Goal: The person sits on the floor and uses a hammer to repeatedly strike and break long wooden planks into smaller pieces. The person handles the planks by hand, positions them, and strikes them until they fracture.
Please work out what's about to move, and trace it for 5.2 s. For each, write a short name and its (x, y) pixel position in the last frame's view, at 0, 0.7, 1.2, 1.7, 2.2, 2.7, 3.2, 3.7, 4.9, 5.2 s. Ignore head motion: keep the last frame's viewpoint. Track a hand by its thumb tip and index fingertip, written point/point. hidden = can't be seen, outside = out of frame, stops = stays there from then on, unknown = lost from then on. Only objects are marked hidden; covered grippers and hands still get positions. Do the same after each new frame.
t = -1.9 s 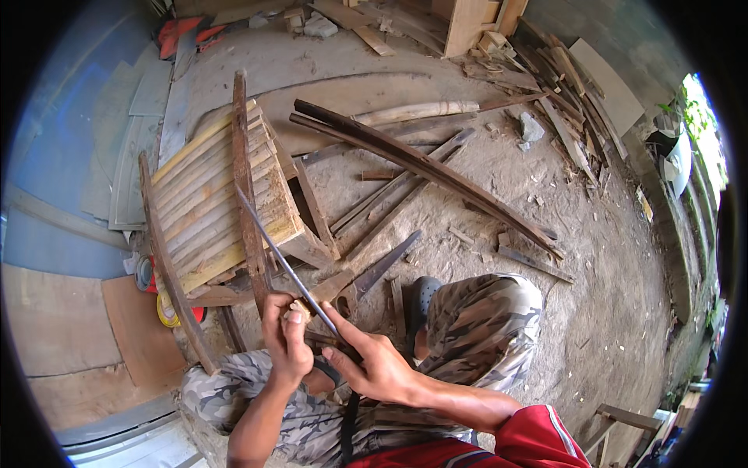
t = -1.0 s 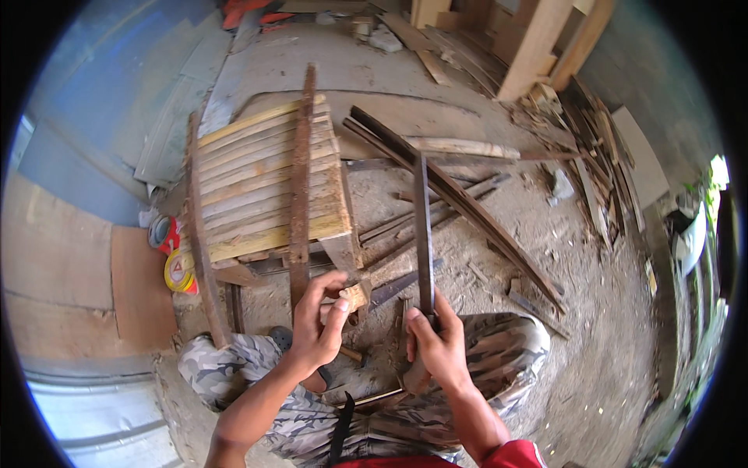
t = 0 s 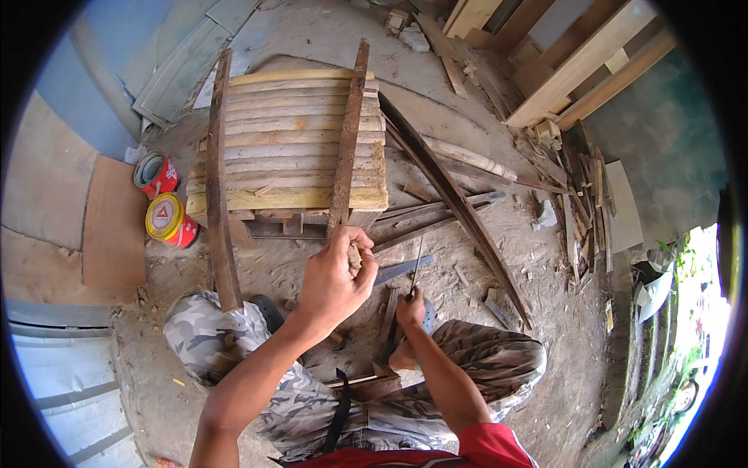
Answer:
long steel machete: (416, 269) (433, 278) (436, 279) (422, 312) stops
dark wooden strip with notched ends: (354, 257) (344, 258) (338, 273) (338, 275) (359, 229) (330, 198) (318, 183) (222, 138) (324, 155) (317, 173)
left hand: (370, 254)/(361, 240) (354, 242)/(360, 234) (360, 259)/(356, 243) (359, 262)/(357, 249) (179, 206)/(200, 194) (132, 208)/(155, 204) (141, 204)/(156, 184) (118, 71)/(118, 68) (409, 152)/(439, 121) (398, 181)/(402, 141)
right hand: (400, 295)/(415, 288) (394, 313)/(417, 304) (393, 318)/(417, 313) (385, 291)/(393, 291) (475, 205)/(469, 215) (487, 196)/(476, 180) (469, 181)/(464, 175) (387, 190)/(379, 190) (466, 147)/(433, 142) (434, 154)/(417, 158)

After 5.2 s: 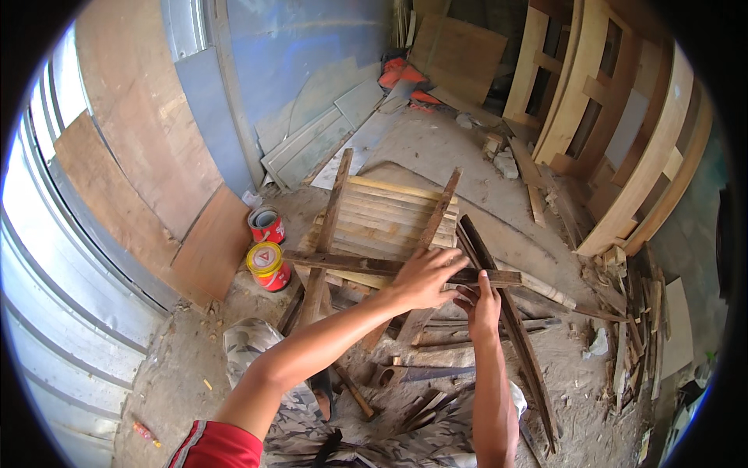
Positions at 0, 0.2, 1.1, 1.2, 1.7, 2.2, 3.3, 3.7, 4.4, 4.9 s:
dark wooden strip with notched ends: (397, 268) (405, 271) (403, 267) (398, 264) (394, 265) (398, 268) (416, 275) (417, 280) stops
reddish-brown wooden strip: (421, 248) (421, 248) (421, 248) (421, 248) (421, 248) (421, 248) (422, 261) (446, 272) (526, 306) (513, 299)
brown wooden strip: (325, 242) (325, 242) (325, 242) (315, 233) (314, 232) (313, 235) (322, 219) stops
left hand: (454, 287)/(463, 257) (395, 261)/(383, 253) (313, 279)/(275, 243) (313, 274)/(280, 239) (312, 265)/(299, 242) (314, 263)/(300, 243) (321, 260)/(320, 235) (319, 259)/(316, 235) (328, 261)/(315, 233) (328, 262)/(314, 234)
right hand: (486, 271)/(474, 273) (491, 274)/(480, 276) (487, 274)/(481, 278) (489, 274)/(483, 278) (486, 277)/(482, 283) (485, 284)/(483, 289) (391, 314)/(388, 312) (431, 321)/(428, 332) (506, 339)/(505, 343) (501, 338)/(498, 331)

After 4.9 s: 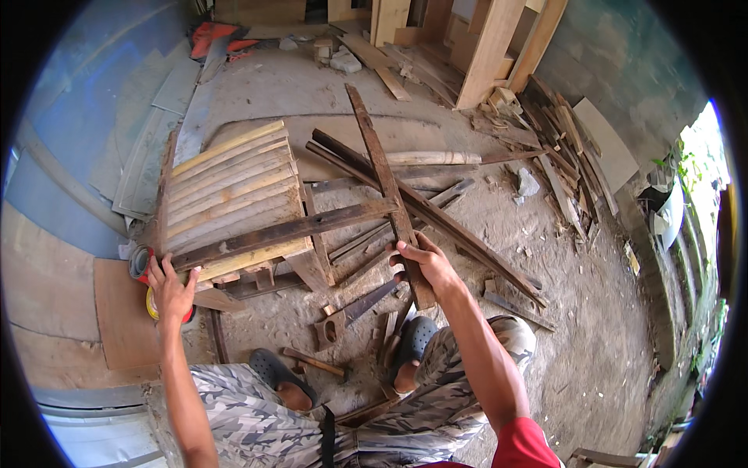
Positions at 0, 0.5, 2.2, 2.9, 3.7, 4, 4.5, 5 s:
dark wooden strip with notched ends: (288, 230) (291, 233) (274, 237) (272, 233) (266, 235) stops
reddish-brown wooden strip: (390, 193) (377, 185) (375, 177) (374, 184) (371, 174) stops
brown wooden strip: (161, 232) (162, 231) (165, 241) (163, 242) (165, 248) stops
left hand: (194, 271)/(167, 254) (187, 262)/(171, 254) (163, 266)/(161, 277) (158, 262)/(158, 272) (156, 264)/(160, 271) (156, 265)/(158, 272) (158, 263)/(158, 267) (162, 261)/(165, 265)
right hand: (401, 243)/(397, 233) (402, 252)/(399, 218) (396, 196)/(389, 213) (393, 191)/(389, 212) (398, 190)/(391, 206) stops

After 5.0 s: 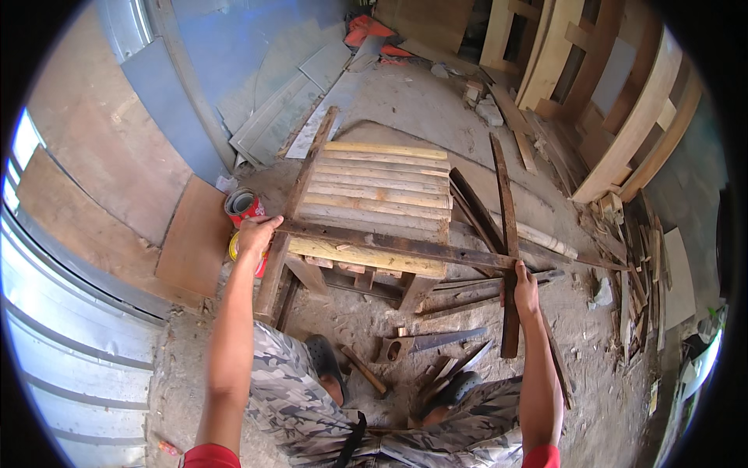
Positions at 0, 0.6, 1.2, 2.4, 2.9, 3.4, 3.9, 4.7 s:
dark wooden strip with notched ends: (397, 245) (398, 241) (399, 247) (381, 256) (378, 259) (371, 256) (382, 249) (356, 272)
reddish-brown wooden strip: (510, 236) (512, 237) (511, 239) (491, 237) (486, 243) (488, 234) (522, 269) (433, 226)
brown wooden strip: (291, 211) (293, 210) (291, 209) (249, 215) (250, 225) (249, 212) (267, 199) (269, 201)
left hand: (282, 216)/(280, 221) (282, 218)/(276, 221) (282, 222)/(277, 224) (239, 243)/(246, 249) (237, 249)/(244, 256) (240, 244)/(247, 249) (260, 228)/(267, 233) (267, 231)/(271, 232)
right hand: (523, 259)/(509, 274) (523, 257)/(508, 275) (520, 267)/(507, 281) (527, 255)/(486, 263) (507, 253)/(480, 266) (491, 258)/(482, 269) (510, 269)/(512, 281) (456, 305)/(473, 286)

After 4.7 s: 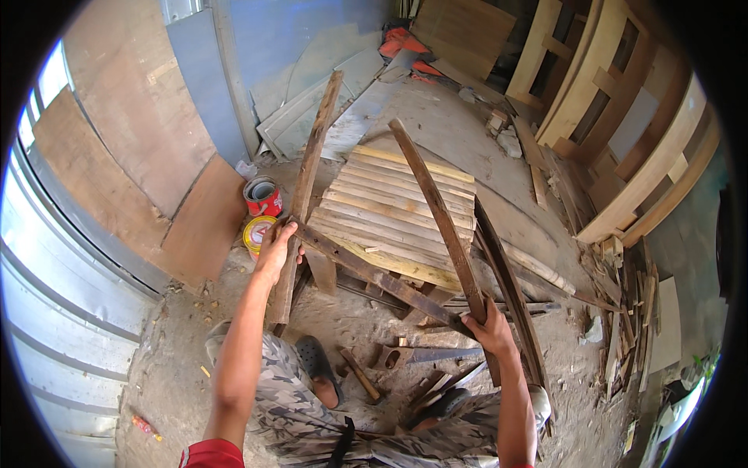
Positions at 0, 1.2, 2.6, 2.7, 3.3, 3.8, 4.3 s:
dark wooden strip with notched ends: (376, 276) (350, 230) (347, 251) (345, 251) (381, 254) (400, 268) (395, 274)
reddish-brown wooden strip: (453, 243) (405, 257) (401, 276) (399, 277) (393, 261) stops
brown wooden strip: (303, 193) (331, 224) (379, 263) (379, 263) (385, 251) (379, 257) (378, 259)
left hand: (295, 223)/(297, 224) (342, 275)/(330, 266) (355, 276)/(355, 284) (353, 278)/(354, 282) (373, 294)/(371, 278) (390, 316)/(365, 270) (392, 306)/(387, 285)
right hand: (465, 320)/(482, 305) (366, 302)/(381, 297) (371, 307)/(381, 303) (376, 300)/(383, 300) (390, 290)/(390, 288) (388, 293)/(394, 288) (389, 294)/(402, 282)

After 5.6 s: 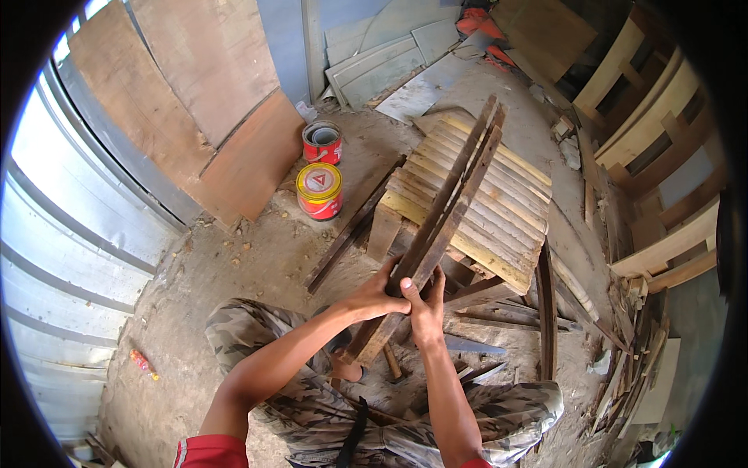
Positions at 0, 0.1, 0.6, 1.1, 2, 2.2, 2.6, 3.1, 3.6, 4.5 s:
dark wooden strip with notched ends: (437, 246) (421, 239) (357, 176) (313, 174) (309, 171) (306, 170) (310, 168) (311, 169) (309, 171) (343, 186)
reddish-brown wooden strip: (438, 228) (422, 221) (363, 168) (317, 174) (313, 171) (310, 170) (313, 169) (314, 170) (312, 172) (346, 189)
brown wooden strip: (427, 229) (411, 223) (349, 163) (310, 176) (307, 171) (303, 170) (307, 168) (308, 168) (304, 169) (339, 182)
left hand: (407, 310)/(402, 257) (395, 305)/(389, 250) (336, 238)/(317, 192) (304, 224)/(295, 195) (300, 200)/(294, 188) (296, 197)/(288, 189) (297, 197)/(288, 190) (302, 202)/(292, 198) (299, 207)/(287, 192) (423, 330)/(417, 320)
right hand: (404, 279)/(429, 261) (390, 277)/(416, 255) (423, 250)/(446, 224) (409, 244)/(446, 208) (412, 241)/(449, 208) (412, 242)/(447, 208) (411, 243)/(448, 207) (411, 243)/(448, 208) (410, 243)/(447, 208) (441, 325)/(451, 302)

